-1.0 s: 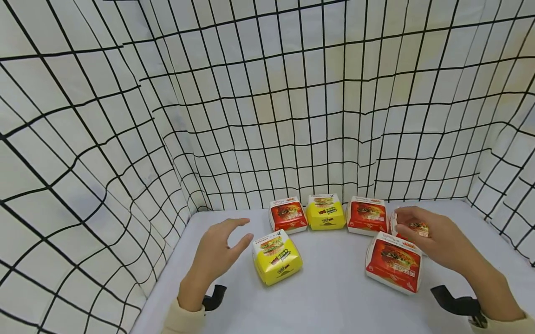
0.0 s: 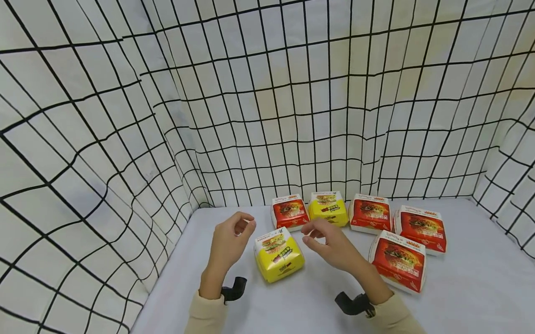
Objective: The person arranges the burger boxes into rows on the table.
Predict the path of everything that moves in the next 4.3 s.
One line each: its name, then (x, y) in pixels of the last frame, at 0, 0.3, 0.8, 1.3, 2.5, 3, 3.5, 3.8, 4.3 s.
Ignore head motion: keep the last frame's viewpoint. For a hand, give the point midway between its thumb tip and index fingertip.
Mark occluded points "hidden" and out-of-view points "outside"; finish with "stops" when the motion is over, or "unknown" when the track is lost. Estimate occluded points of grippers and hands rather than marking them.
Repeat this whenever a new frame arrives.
left hand: (245, 220) (250, 227) (251, 233) (251, 235) (255, 239) (258, 240) (259, 239) (261, 238) (256, 235)
right hand: (292, 234) (291, 238) (287, 247) (288, 250) (284, 253) (284, 255) (284, 256) (285, 256) (287, 253)

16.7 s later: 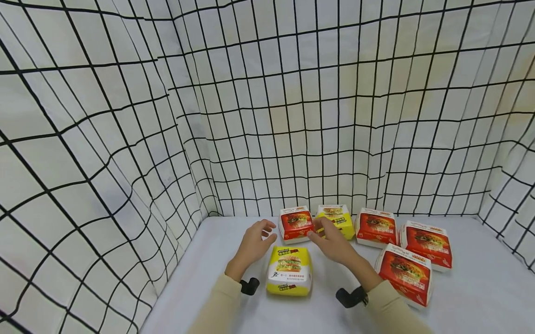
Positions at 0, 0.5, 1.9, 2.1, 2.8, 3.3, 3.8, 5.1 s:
left hand: (266, 231) (272, 224) (272, 224) (272, 224) (269, 225) (269, 225) (269, 223) (263, 219)
right hand: (300, 226) (292, 217) (288, 227) (287, 228) (289, 218) stops

